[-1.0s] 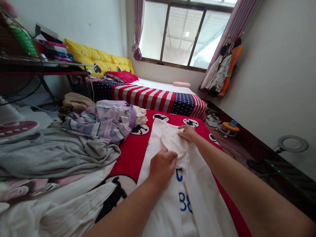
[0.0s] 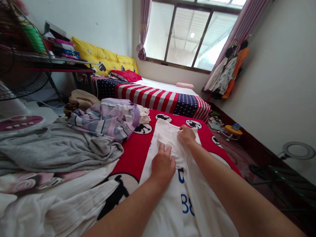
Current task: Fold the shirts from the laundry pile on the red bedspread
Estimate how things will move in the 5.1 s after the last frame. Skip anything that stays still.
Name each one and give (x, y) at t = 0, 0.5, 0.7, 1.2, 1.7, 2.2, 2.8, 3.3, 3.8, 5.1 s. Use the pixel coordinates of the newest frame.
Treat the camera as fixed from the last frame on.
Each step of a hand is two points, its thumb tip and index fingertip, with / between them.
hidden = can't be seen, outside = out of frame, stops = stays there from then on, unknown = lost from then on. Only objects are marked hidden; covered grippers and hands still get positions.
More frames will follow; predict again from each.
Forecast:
white T-shirt with blue print: (184, 183) (184, 183) (184, 183) (185, 183) (186, 195) (184, 221) outside outside outside outside
left hand: (173, 158)/(172, 147) (172, 156)/(174, 151) (171, 157)/(172, 149) (172, 156)/(171, 143) (178, 161)/(172, 147) (179, 165)/(173, 149) outside unknown
right hand: (182, 132)/(181, 130) (193, 135)/(196, 135) (197, 134)/(198, 134) (200, 134)/(201, 132) (192, 169)/(190, 151) outside outside outside outside outside

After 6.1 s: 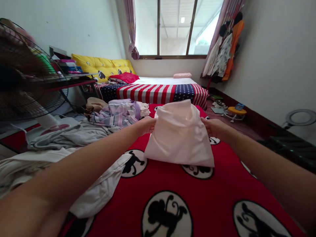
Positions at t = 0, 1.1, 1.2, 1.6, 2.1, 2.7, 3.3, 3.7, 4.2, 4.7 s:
white T-shirt with blue print: (179, 135) (179, 182) (179, 177) (169, 167) (167, 164) (169, 163) (170, 164) stops
right hand: (199, 123)/(196, 129) (234, 236)/(218, 218) (232, 235)/(219, 217) (164, 137)/(158, 133) (162, 130)/(161, 131) (173, 122)/(171, 124) (169, 126)/(168, 124) (167, 126)/(168, 127) (167, 124)/(169, 117) (170, 134)/(171, 127)

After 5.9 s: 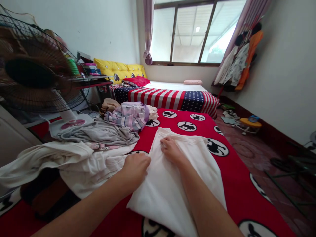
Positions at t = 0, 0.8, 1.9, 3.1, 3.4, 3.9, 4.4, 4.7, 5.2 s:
white T-shirt with blue print: (178, 176) (183, 172) (187, 172) (180, 174) (179, 173) (179, 170) (177, 168) (179, 170) (180, 171)
left hand: (147, 169)/(150, 167) (194, 147)/(192, 136) (197, 142)/(185, 142) (174, 126)/(173, 122) (160, 135)/(156, 136) (162, 131)/(160, 131) (167, 130)/(162, 129) (164, 133)/(159, 130) (148, 187)/(153, 175)
right hand: (163, 146)/(160, 142) (246, 118)/(248, 113) (211, 151)/(212, 153) (209, 148)/(207, 145) (206, 148)/(211, 141) (202, 146)/(204, 138) (202, 142)/(202, 137) (201, 146)/(205, 137) (215, 212)/(213, 196)

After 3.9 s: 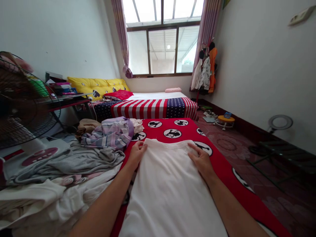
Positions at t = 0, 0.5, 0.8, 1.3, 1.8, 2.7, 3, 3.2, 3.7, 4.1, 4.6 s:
left hand: (148, 144)/(146, 145) (153, 142)/(149, 142) (150, 146)/(145, 143) (137, 215)/(143, 198) (130, 228)/(138, 211) (161, 148)/(156, 140) (153, 146)/(146, 139) (149, 145)/(145, 138) (161, 145)/(161, 136) (155, 146)/(147, 139) unknown
right hand: (188, 152)/(188, 143) (188, 147)/(188, 142) (188, 152)/(189, 142) (209, 221)/(206, 204) (217, 234)/(209, 217) (179, 152)/(182, 142) (184, 147)/(193, 141) (179, 152)/(184, 141) (169, 160)/(169, 151) (187, 149)/(194, 142) (185, 149)/(188, 144)

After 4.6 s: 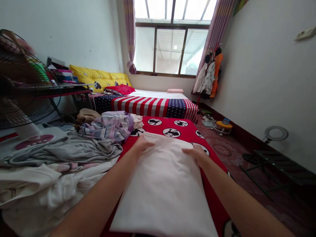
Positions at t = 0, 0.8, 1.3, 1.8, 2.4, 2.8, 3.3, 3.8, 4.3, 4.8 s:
white T-shirt with blue print: (167, 179) (170, 156) (170, 156) (170, 156) (170, 156) (170, 156) (170, 156) (169, 158) (170, 154) (170, 153)
right hand: (183, 149)/(186, 145) (203, 177)/(195, 174) (200, 163)/(195, 162) (173, 151)/(181, 143) (172, 134)/(177, 131) (175, 135)/(180, 131) (183, 133)/(183, 128) (183, 133)/(186, 125) (186, 127)/(186, 127) (191, 126)/(191, 126)

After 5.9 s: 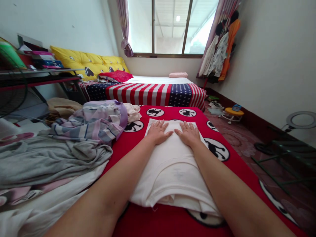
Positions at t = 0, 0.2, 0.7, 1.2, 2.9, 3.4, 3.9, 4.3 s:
white T-shirt with blue print: (174, 159) (174, 159) (174, 159) (172, 160) (196, 129) (169, 86) (187, 116) (187, 117)
left hand: (173, 131)/(168, 123) (172, 132)/(167, 124) (159, 166)/(157, 149) (146, 160)/(145, 153) (134, 148)/(135, 141) (136, 153)/(137, 143) (139, 154)/(140, 145) (140, 155)/(143, 147)
right hand: (175, 129)/(181, 123) (176, 130)/(181, 123) (199, 174)/(199, 157) (203, 182)/(199, 177) (194, 61)/(191, 77) (193, 48)/(185, 61) (211, 112)/(214, 110) (210, 113)/(213, 110)

